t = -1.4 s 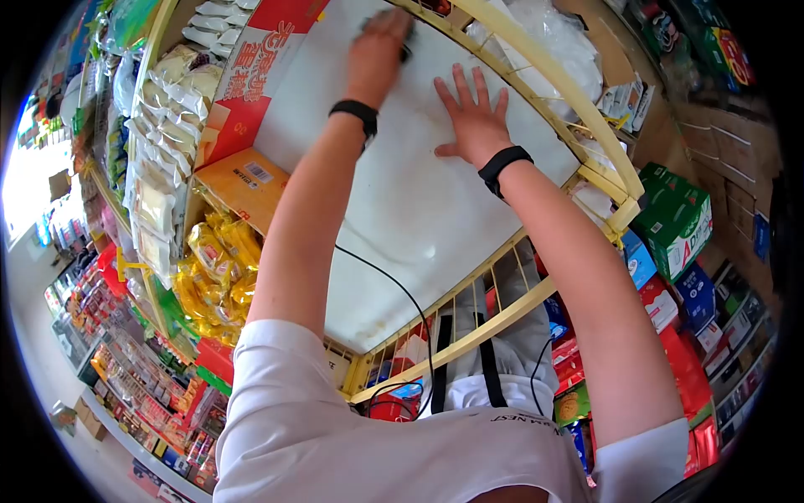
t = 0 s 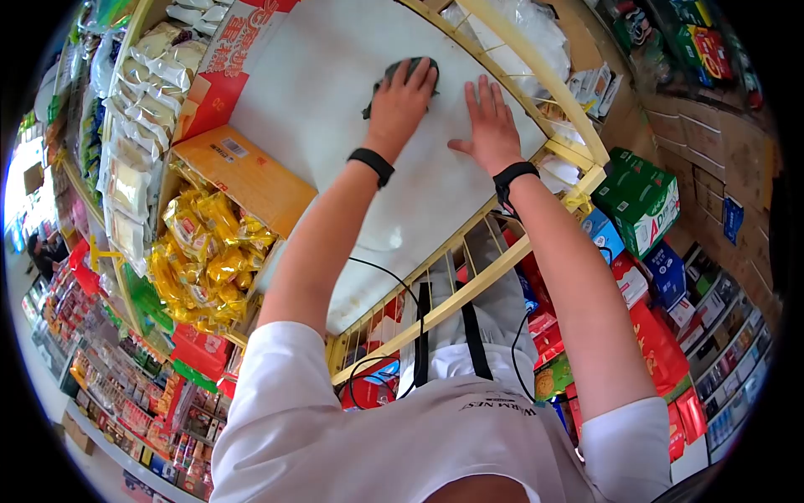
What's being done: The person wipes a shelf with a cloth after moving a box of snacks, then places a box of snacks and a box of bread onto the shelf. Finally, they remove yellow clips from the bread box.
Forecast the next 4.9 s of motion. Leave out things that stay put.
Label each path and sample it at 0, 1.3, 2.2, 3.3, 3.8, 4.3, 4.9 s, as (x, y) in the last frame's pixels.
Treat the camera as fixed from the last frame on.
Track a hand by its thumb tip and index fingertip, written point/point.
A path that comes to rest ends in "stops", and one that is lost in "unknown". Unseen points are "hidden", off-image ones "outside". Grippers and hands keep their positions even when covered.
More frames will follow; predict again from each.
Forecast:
dark green cloth: (407, 78) (428, 51) (433, 73) (352, 28) (418, 71) (407, 91) (398, 124)
left hand: (416, 88)/(431, 64) (431, 62)/(452, 40) (451, 80)/(472, 63) (345, 20)/outside (410, 75)/(426, 56) (419, 102)/(419, 71) (399, 132)/(408, 105)

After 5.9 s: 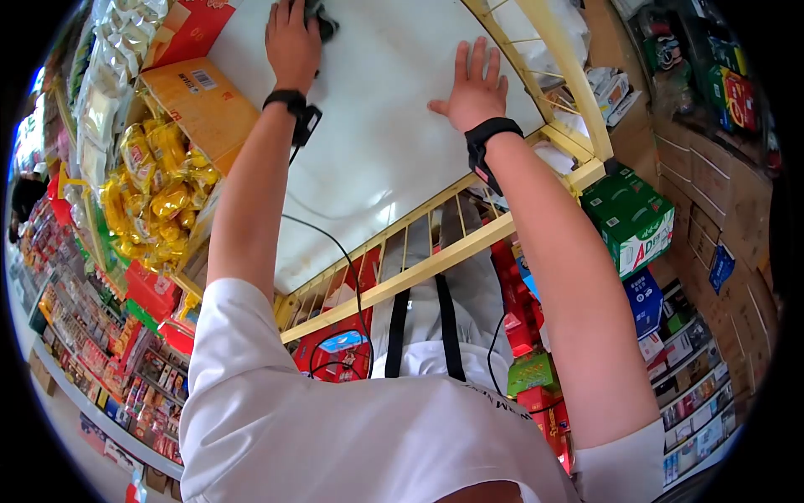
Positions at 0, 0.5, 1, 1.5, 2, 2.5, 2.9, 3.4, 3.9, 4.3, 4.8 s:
dark green cloth: (314, 20) (444, 82) (398, 15) (422, 62) (332, 59) (449, 106) (411, 70) (352, 94) (369, 49) (426, 167) (383, 37)
left hand: (313, 13)/outside (464, 95)/(490, 75) (397, 19)/outside (410, 68)/(434, 45) (337, 73)/(328, 40) (450, 125)/(478, 113) (393, 68)/(400, 33) (364, 114)/(386, 82) (365, 80)/(384, 57) (404, 152)/(433, 140) (376, 46)/(390, 20)
right hand: (433, 98)/(462, 37) (478, 104)/(483, 102) (529, 137)/(514, 140) (460, 140)/(477, 160) (465, 150)/(480, 177) (482, 151)/(484, 152) (487, 160)/(485, 167) (483, 159)/(482, 164) stops

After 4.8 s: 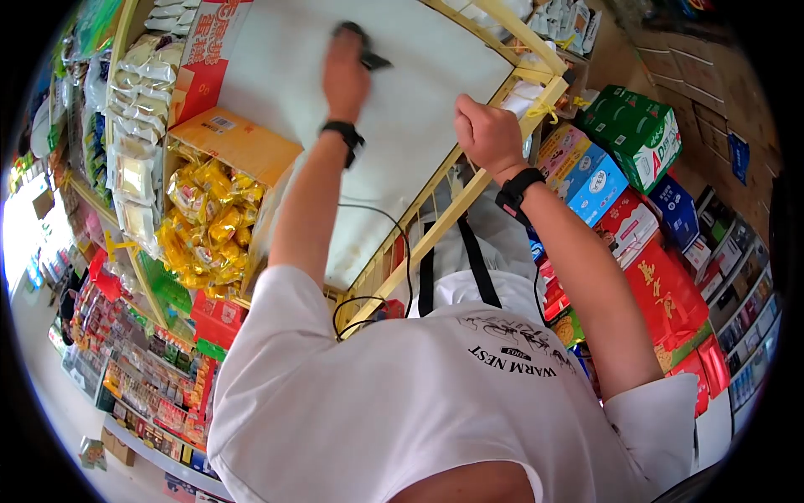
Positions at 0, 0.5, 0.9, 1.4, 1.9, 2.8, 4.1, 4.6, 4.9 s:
dark green cloth: (357, 45) (409, 91) (424, 109) (403, 20) (344, 3) (392, 152) (380, 194) (373, 52) (335, 76)
left hand: (354, 54)/(357, 30) (401, 98)/(407, 75) (421, 123)/(429, 103) (409, 28)/(412, 8) (349, 9)/outside (375, 160)/(390, 140) (371, 204)/(391, 188) (383, 64)/(376, 40) (334, 87)/(332, 61)

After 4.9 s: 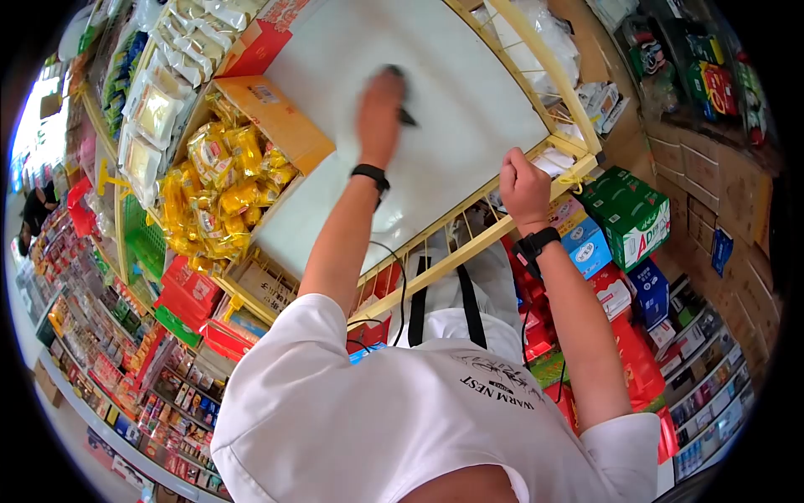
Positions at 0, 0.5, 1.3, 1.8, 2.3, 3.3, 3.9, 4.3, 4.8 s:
dark green cloth: (396, 91) (391, 68) (442, 57) (429, 52) (371, 49) (501, 96) (486, 98) (373, 199) (309, 236)
left hand: (391, 100)/(398, 75) (386, 76)/(396, 54) (441, 74)/(448, 55) (429, 60)/(437, 38) (372, 58)/(375, 32) (494, 100)/(509, 86) (482, 104)/(497, 85) (362, 212)/(383, 190) (306, 244)/(299, 224)
right hand: (509, 157)/(508, 160) (507, 159)/(508, 164) (507, 158)/(508, 163) (509, 155)/(509, 160) (510, 156)/(511, 161) (513, 162)/(515, 166) (513, 156)/(513, 158) (512, 147)/(506, 148) (517, 138)/(515, 135)

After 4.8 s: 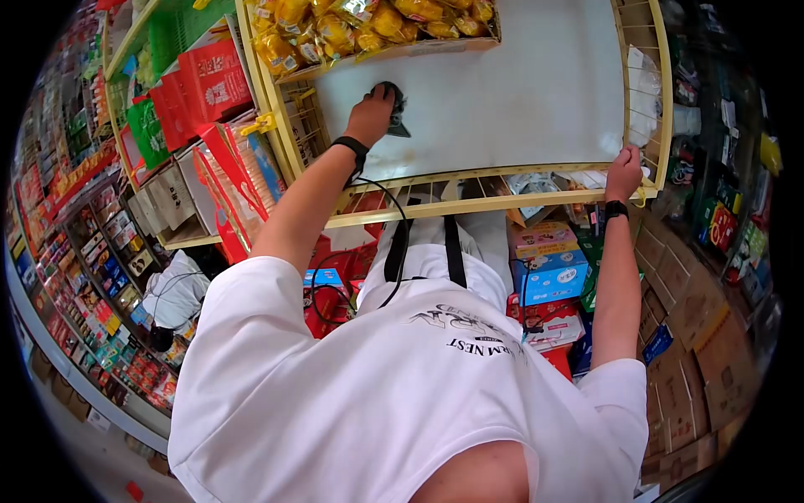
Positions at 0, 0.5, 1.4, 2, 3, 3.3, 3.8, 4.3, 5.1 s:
dark green cloth: (391, 107) (406, 117) (408, 114) (406, 117) (476, 65) (342, 19) outside outside outside
orange cardboard box of yellow-wrapped snacks: (371, 19) (371, 19) (378, 21) (511, 24) outside stops
left hand: (381, 113)/(390, 90) (396, 115)/(405, 95) (404, 109)/(404, 93) (401, 111)/(401, 92) (475, 65)/(469, 30) (345, 21)/(327, 8) outside outside outside
right hand: (627, 146)/(622, 144) (625, 144)/(624, 144) outside/(497, 1) (621, 52)/(624, 59) (527, 81)/(549, 70) (480, 58)/(510, 60) (481, 59)/(508, 63) (483, 59)/(505, 61) (426, 45)/(440, 24)

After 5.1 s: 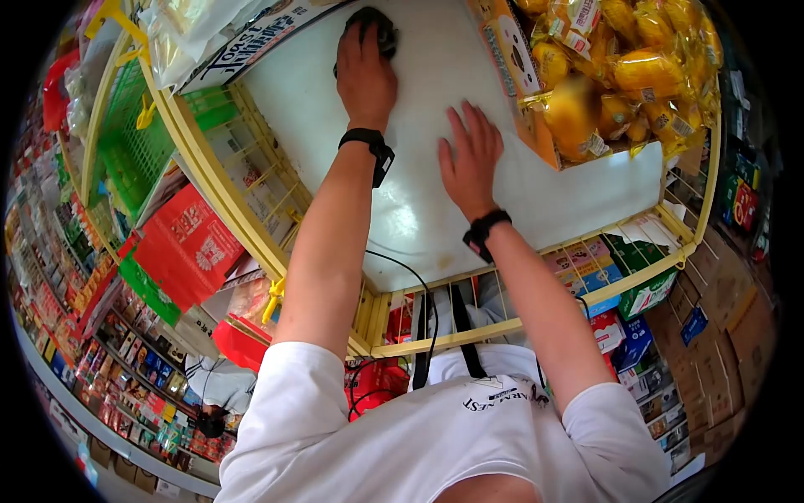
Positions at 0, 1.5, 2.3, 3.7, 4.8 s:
dark green cloth: (371, 35) (332, 65) (431, 23) outside (418, 4)
left hand: (379, 53)/(376, 21) (329, 81)/(337, 48) (424, 36)/(446, 15) (435, 8)/outside (441, 2)/outside
right hand: (444, 139)/(457, 106) (420, 95)/(417, 63) (420, 97)/(419, 68) (418, 97)/(419, 68) (423, 99)/(425, 72)

